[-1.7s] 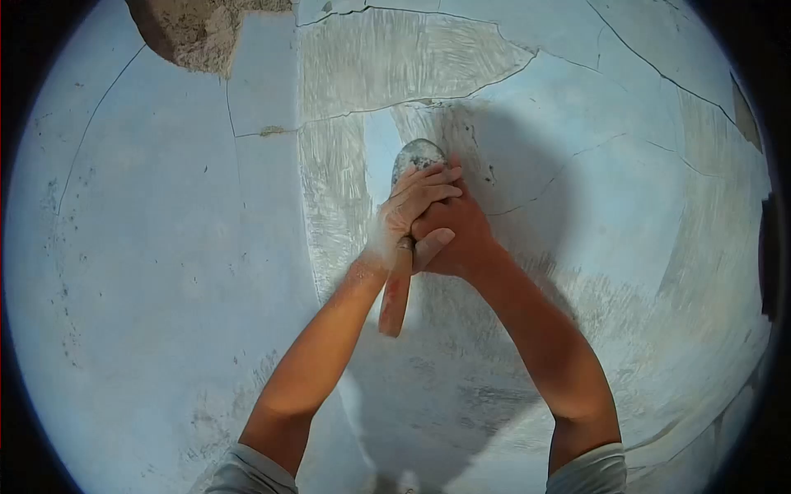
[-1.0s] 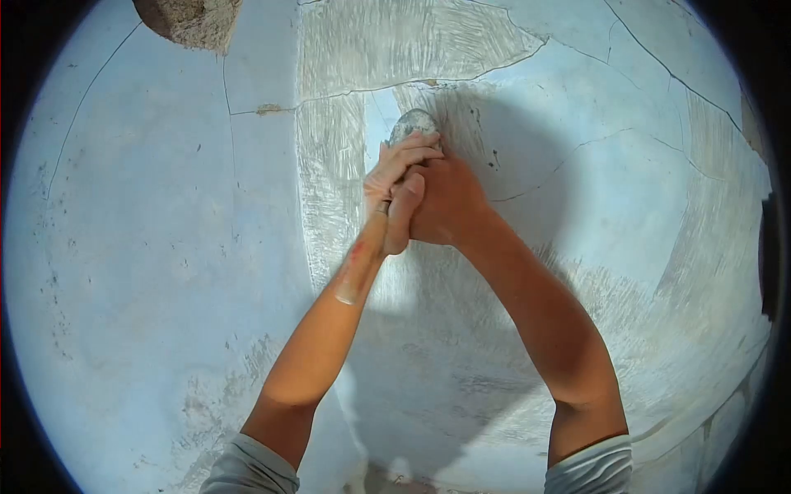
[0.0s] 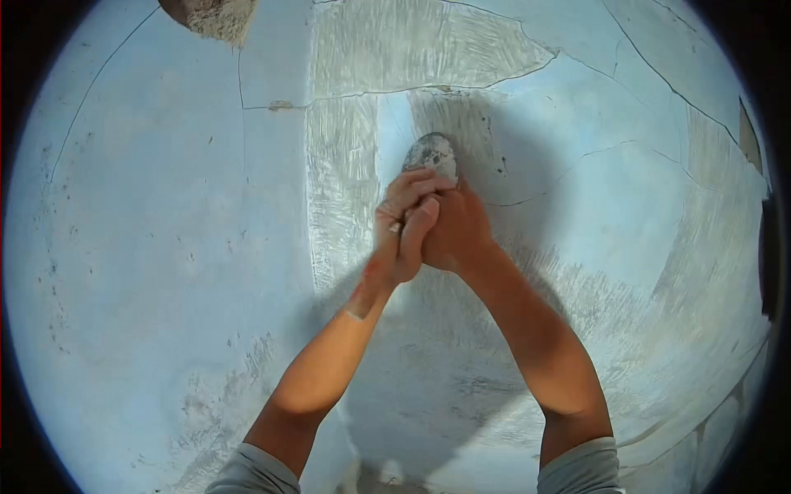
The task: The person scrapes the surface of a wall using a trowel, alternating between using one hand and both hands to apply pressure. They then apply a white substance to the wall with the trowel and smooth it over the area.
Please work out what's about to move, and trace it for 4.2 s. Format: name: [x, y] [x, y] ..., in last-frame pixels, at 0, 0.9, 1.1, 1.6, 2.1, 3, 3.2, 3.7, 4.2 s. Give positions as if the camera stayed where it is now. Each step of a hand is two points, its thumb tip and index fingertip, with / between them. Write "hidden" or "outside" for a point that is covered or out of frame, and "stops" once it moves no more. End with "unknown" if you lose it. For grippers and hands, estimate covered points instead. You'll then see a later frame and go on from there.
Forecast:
oval metal trowel with wooden handle: [407, 210] [384, 164] [381, 180] [389, 196] [388, 156] [390, 189] [385, 171] [372, 153] [376, 150]
left hand: [427, 198]/[446, 184] [408, 153]/[424, 144] [401, 171]/[424, 161] [413, 188]/[431, 181] [413, 161]/[430, 150] [409, 183]/[429, 172] [397, 166]/[419, 156] [379, 145]/[409, 139] [399, 150]/[421, 142]
right hand: [405, 215]/[407, 198] [386, 173]/[392, 168] [379, 193]/[388, 180] [379, 197]/[386, 195] [384, 169]/[392, 169] [382, 194]/[390, 191] [381, 177]/[384, 170] [365, 161]/[369, 161] [370, 161]/[375, 159]

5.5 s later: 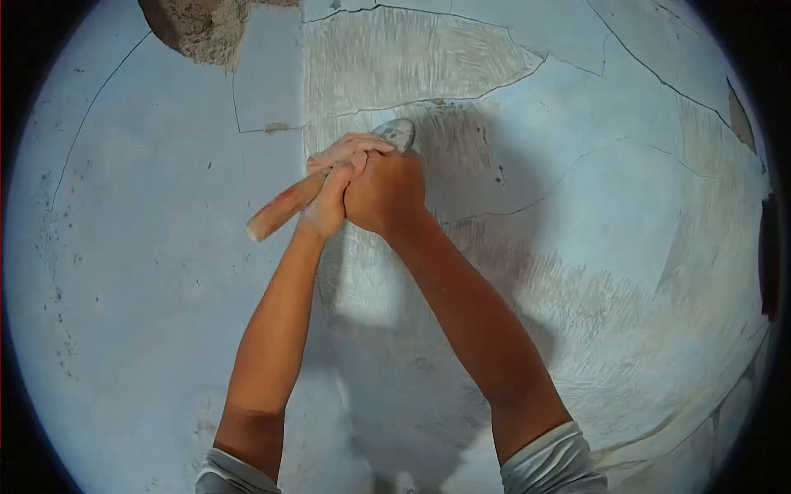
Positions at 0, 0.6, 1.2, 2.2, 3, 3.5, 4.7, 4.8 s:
oval metal trowel with wooden handle: [349, 168] [364, 179] [377, 194] [392, 207] [383, 172] [410, 168] [437, 108] [433, 104]
left hand: [365, 161]/[390, 154] [384, 177]/[401, 165] [400, 189]/[410, 179] [412, 192]/[423, 180] [406, 161]/[419, 150] [436, 193]/[423, 148] [444, 205]/[411, 165] [444, 206]/[409, 166]
right hand: [343, 181]/[352, 179] [359, 192]/[365, 186] [356, 201]/[366, 191] [380, 216]/[391, 206] [377, 187]/[387, 178] [406, 187]/[401, 178] [417, 86]/[411, 66] [416, 83]/[408, 61]

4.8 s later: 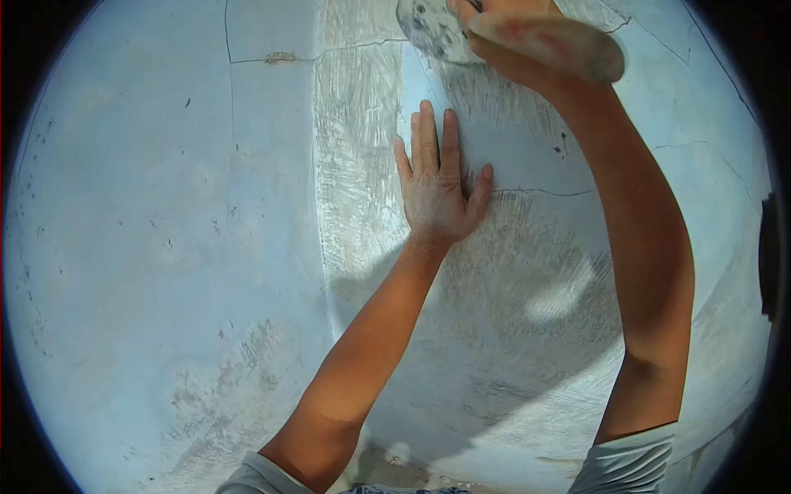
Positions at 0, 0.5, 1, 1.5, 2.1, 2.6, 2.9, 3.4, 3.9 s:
oval metal trowel with wooden handle: [487, 35] [484, 26] [480, 21] [494, 41] [477, 22] [511, 72] [507, 75] [488, 98] [522, 148]
right hand: [465, 3]/outside [463, 6]/outside outside [468, 8]/outside [468, 18]/outside [478, 48]/[461, 14] [488, 68]/[460, 25] [488, 63]/[461, 15] [506, 103]/[478, 59]

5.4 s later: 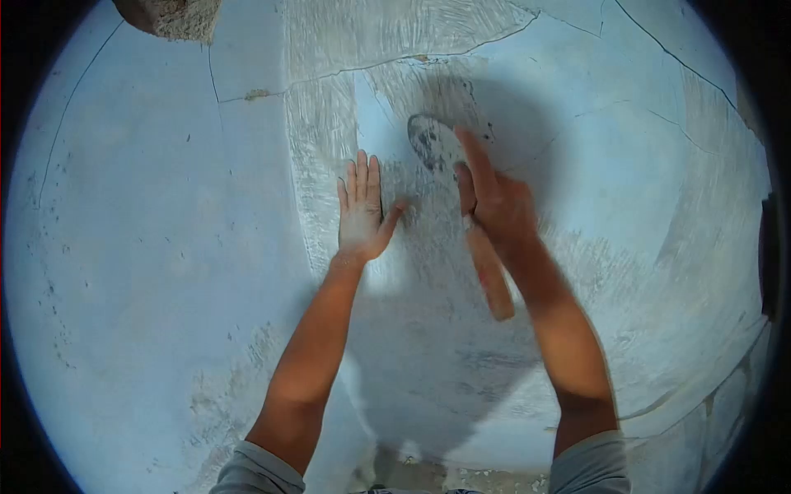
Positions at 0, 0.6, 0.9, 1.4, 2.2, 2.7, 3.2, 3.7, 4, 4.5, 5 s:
oval metal trowel with wooden handle: [457, 195] [437, 332] [416, 326] [425, 311] [465, 251] [467, 229] [467, 248] [473, 234] [458, 235] [451, 255] [447, 243]
left hand: [396, 200]/[368, 156] [421, 305]/[435, 302] [389, 304]/[405, 297] [433, 340]/[401, 297] [496, 260]/[510, 247] [499, 222]/[501, 222] [503, 245]/[503, 242] [521, 226]/[527, 212] [484, 224]/[505, 222] [494, 231]/[502, 230] [486, 226]/[499, 217]
right hand: [464, 164]/[470, 123] [436, 345]/[459, 315] [416, 415]/[435, 381] [419, 384]/[433, 357] [438, 340]/[443, 332] [452, 310]/[453, 306] [454, 275]/[484, 236] [448, 248]/[473, 216] [438, 234]/[446, 223] [428, 248]/[439, 239] [427, 234]/[438, 228]

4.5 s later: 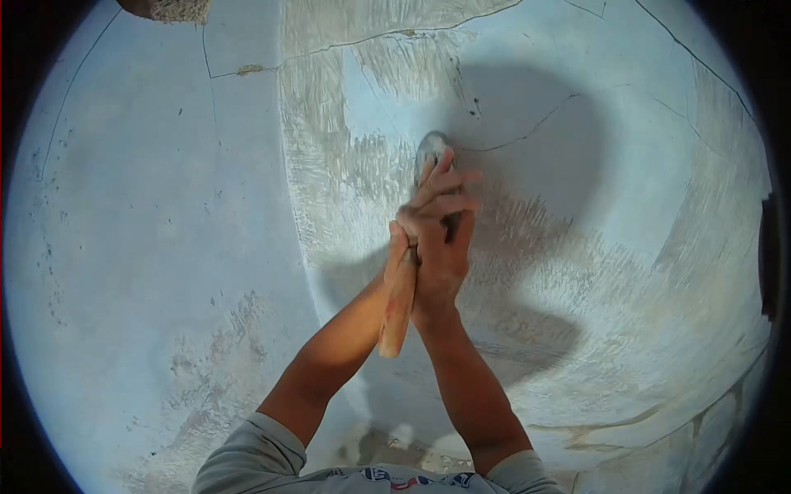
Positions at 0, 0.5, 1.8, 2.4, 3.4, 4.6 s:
oval metal trowel with wooden handle: [418, 230] [415, 218] [399, 195] [402, 194] [401, 222] [366, 167]
right hand: [394, 222]/[405, 212] [395, 207]/[405, 201] [379, 186]/[388, 176] [383, 187]/[391, 175] [373, 205]/[387, 196] [342, 163]/[356, 151]

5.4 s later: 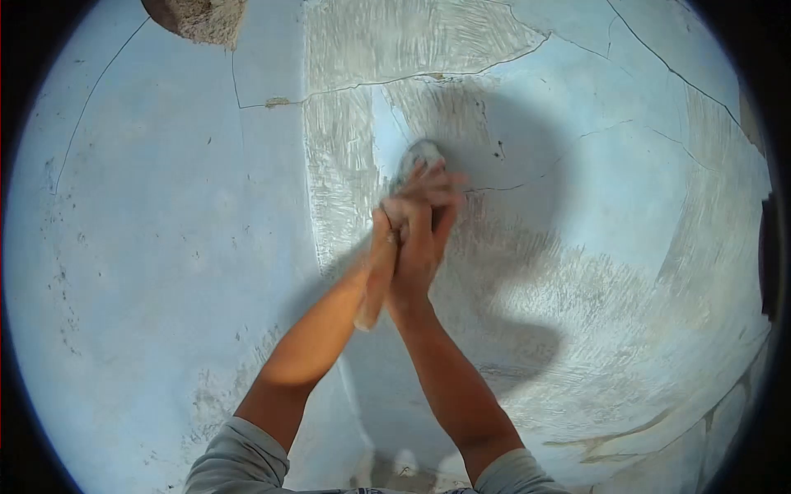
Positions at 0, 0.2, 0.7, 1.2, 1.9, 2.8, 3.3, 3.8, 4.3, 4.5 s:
oval metal trowel with wooden handle: [403, 220] [389, 179] [390, 178] [391, 196] [382, 182] [366, 139] [375, 168] [368, 142] [376, 163] [370, 138]
left hand: [439, 208]/[452, 199] [429, 176]/[440, 162] [434, 168]/[445, 155] [434, 191]/[446, 182] [428, 167]/[439, 160] [414, 129]/[428, 125] [417, 149]/[431, 146] [424, 146]/[434, 140] [418, 143]/[426, 145] [426, 124]/[435, 123]
right hand: [377, 210]/[393, 200] [365, 179]/[382, 164] [363, 175]/[382, 160] [368, 186]/[383, 175] [352, 164]/[371, 153] [345, 140]/[362, 128] [349, 155]/[367, 146] [343, 132]/[360, 123] [347, 146]/[366, 138] [342, 128]/[359, 118]

